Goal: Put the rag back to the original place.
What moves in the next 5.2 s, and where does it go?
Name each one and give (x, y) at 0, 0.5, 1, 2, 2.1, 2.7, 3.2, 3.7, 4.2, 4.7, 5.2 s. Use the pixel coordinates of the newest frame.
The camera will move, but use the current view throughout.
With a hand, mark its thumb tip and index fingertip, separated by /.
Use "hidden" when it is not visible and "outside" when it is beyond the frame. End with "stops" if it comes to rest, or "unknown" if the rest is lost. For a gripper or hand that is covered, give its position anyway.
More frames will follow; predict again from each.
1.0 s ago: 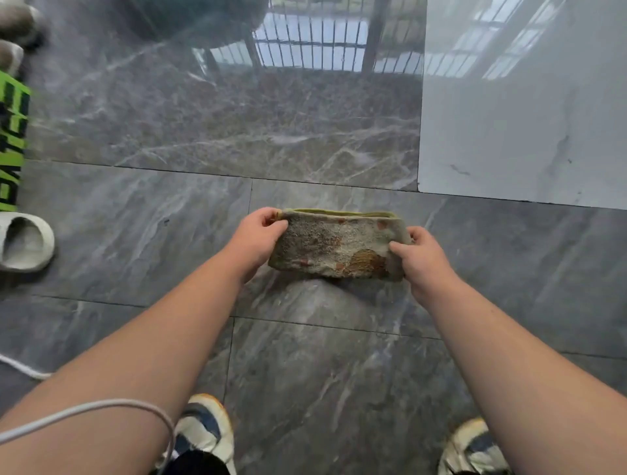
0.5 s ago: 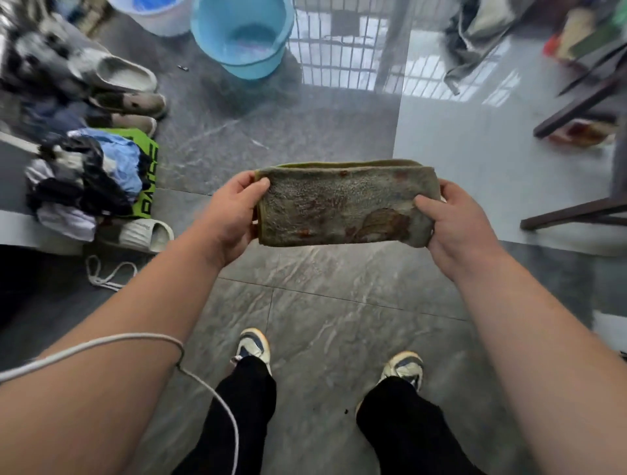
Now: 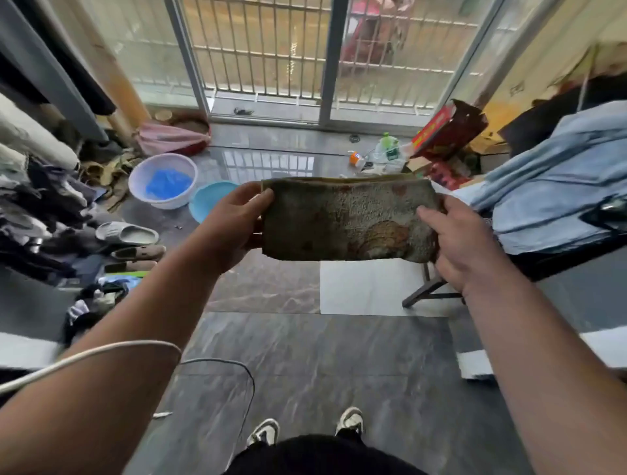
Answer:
olive-green rag: (349, 218) (520, 417) outside hidden hidden hidden hidden hidden hidden hidden hidden
left hand: (272, 194)/(283, 191) (488, 356)/(500, 355) outside unknown
right hand: (416, 210)/(409, 196) (603, 455)/(593, 423) outside unknown

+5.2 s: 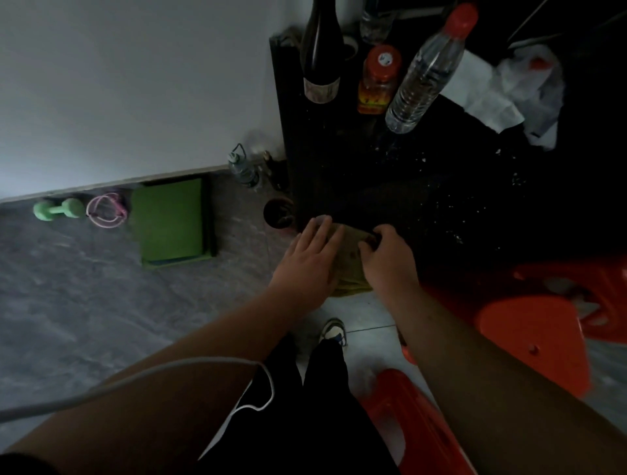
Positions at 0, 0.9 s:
left hand: (340, 266)/(339, 222) (350, 272)/(341, 235)
right hand: (362, 239)/(374, 226) (356, 271)/(367, 232)

